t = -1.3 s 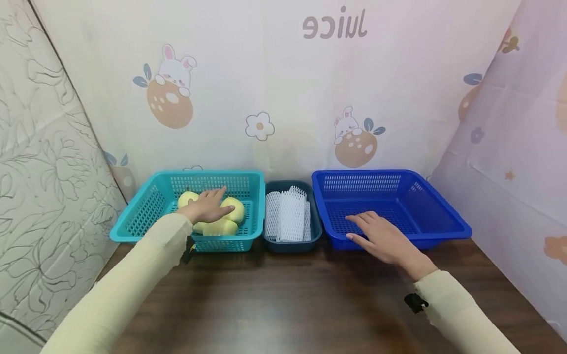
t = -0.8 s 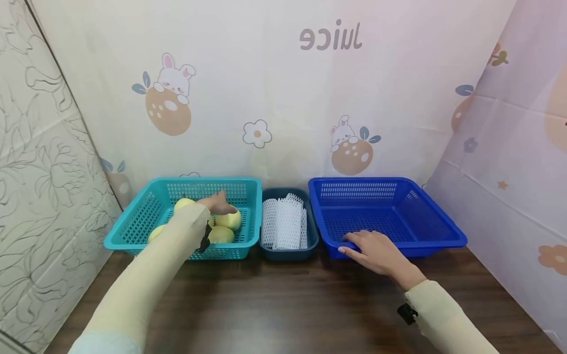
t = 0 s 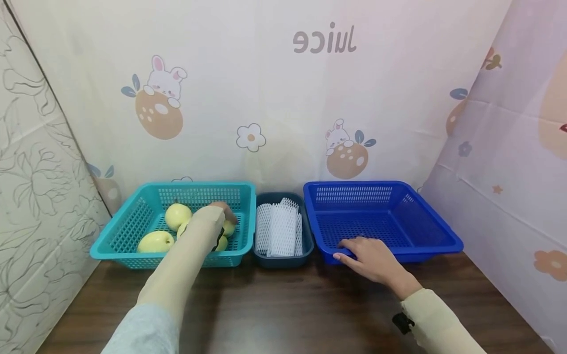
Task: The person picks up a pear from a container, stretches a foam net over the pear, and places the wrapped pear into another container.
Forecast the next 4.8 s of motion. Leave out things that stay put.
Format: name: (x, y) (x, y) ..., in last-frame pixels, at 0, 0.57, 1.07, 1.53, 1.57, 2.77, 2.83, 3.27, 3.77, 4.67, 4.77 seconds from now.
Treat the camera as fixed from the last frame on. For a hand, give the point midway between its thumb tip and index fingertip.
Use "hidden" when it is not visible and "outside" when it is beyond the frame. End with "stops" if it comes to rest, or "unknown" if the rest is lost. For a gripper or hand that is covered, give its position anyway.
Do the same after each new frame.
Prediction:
yellow pear: (228, 226) (228, 223) (222, 202) (232, 206) (232, 207) (270, 269) (270, 271) (276, 280) (279, 285) (276, 289) (277, 290)
left hand: (240, 221) (238, 215) (237, 198) (247, 201) (248, 202) (285, 271) (286, 273) (290, 283) (293, 288) (290, 294) (290, 294)

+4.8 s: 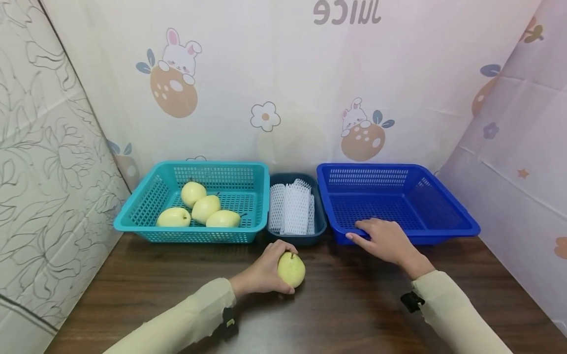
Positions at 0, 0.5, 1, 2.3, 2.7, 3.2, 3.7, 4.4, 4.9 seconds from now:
white foam net sleeve: (296, 209) (296, 209) (296, 209) (296, 210) (295, 211) (297, 207) (299, 206) (308, 222) (311, 221)
left hand: (304, 274) (305, 274) (304, 276) (304, 275) (304, 275) (304, 275) (304, 275) (304, 275) (300, 254)
right hand: (361, 232) (363, 229) (352, 204) (302, 190) (301, 194) (305, 187) (310, 187) (319, 206) (326, 207)

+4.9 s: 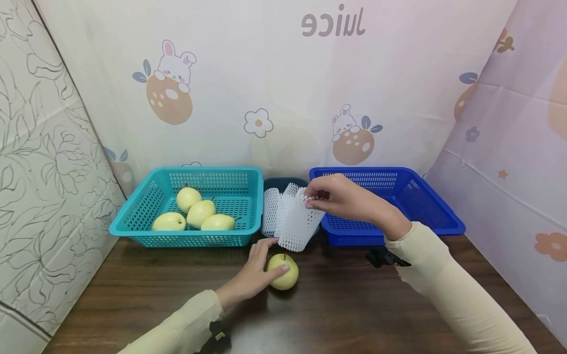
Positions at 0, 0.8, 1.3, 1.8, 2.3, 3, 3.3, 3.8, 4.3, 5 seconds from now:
white foam net sleeve: (300, 220) (299, 213) (294, 213) (293, 213) (289, 219) (283, 232) (272, 234) (284, 227) (284, 243) (283, 255)
left hand: (292, 254) (285, 240) (285, 225) (279, 222) (281, 224) (290, 230) (288, 228) (282, 222) (282, 232) (277, 250)
right hand: (315, 207) (315, 199) (312, 198) (317, 188) (315, 208) (296, 230) (300, 227) (303, 225) (304, 232) (304, 249)

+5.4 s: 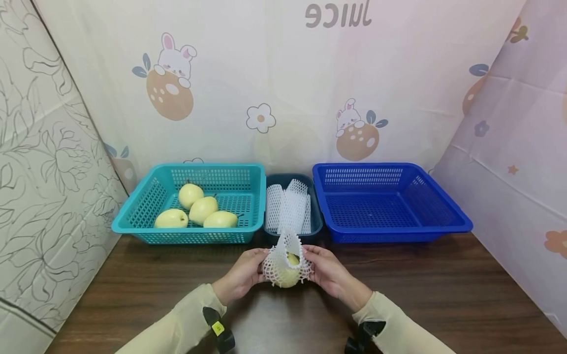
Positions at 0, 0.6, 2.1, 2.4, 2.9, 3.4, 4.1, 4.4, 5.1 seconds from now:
yellow pear: (286, 269) (286, 269) (285, 267) (288, 260) (289, 251) (291, 251) (291, 246) (293, 246) (299, 231)
white foam net sleeve: (286, 260) (287, 262) (285, 264) (289, 256) (290, 247) (291, 248) (292, 243) (294, 242) (300, 226)
left hand: (279, 254) (277, 258) (277, 258) (278, 252) (279, 248) (287, 247) (288, 243) stops
right hand: (308, 252) (311, 257) (306, 259) (308, 255) (309, 244) (308, 243) (315, 234) (302, 245) (306, 232)

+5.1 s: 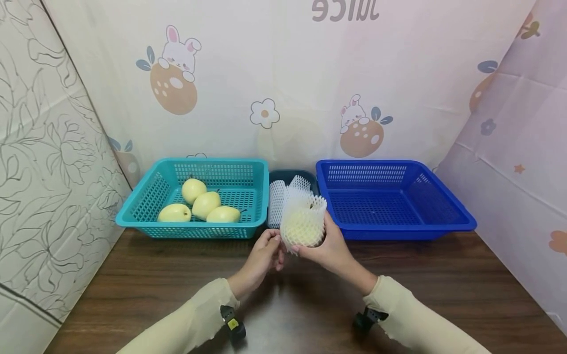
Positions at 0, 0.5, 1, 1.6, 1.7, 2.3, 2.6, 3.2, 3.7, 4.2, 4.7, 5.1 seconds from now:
yellow pear: (302, 227) (346, 179) (384, 155) (387, 170) (389, 174) (390, 192) (391, 197) (391, 198) (398, 199) stops
white foam net sleeve: (303, 222) (347, 173) (382, 152) (386, 169) (387, 173) (390, 192) (390, 197) (389, 198) (395, 198) stops
left hand: (290, 237) (265, 222) (253, 229) stops
right hand: (309, 228) (353, 178) (392, 157) (399, 175) (401, 178) (405, 195) (405, 201) (406, 197) (383, 184) (369, 212) (365, 229) (365, 230)

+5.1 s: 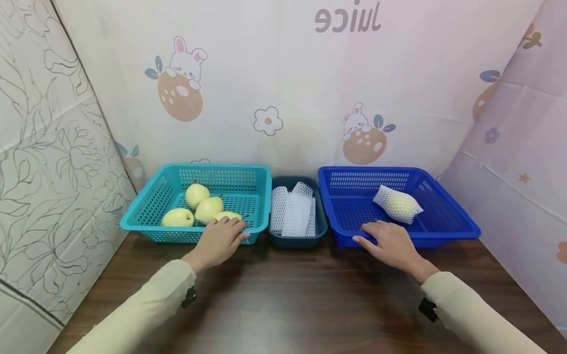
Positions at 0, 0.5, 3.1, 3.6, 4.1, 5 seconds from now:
yellow pear: (209, 209) (209, 209) hidden (212, 194) (225, 187) (269, 242)

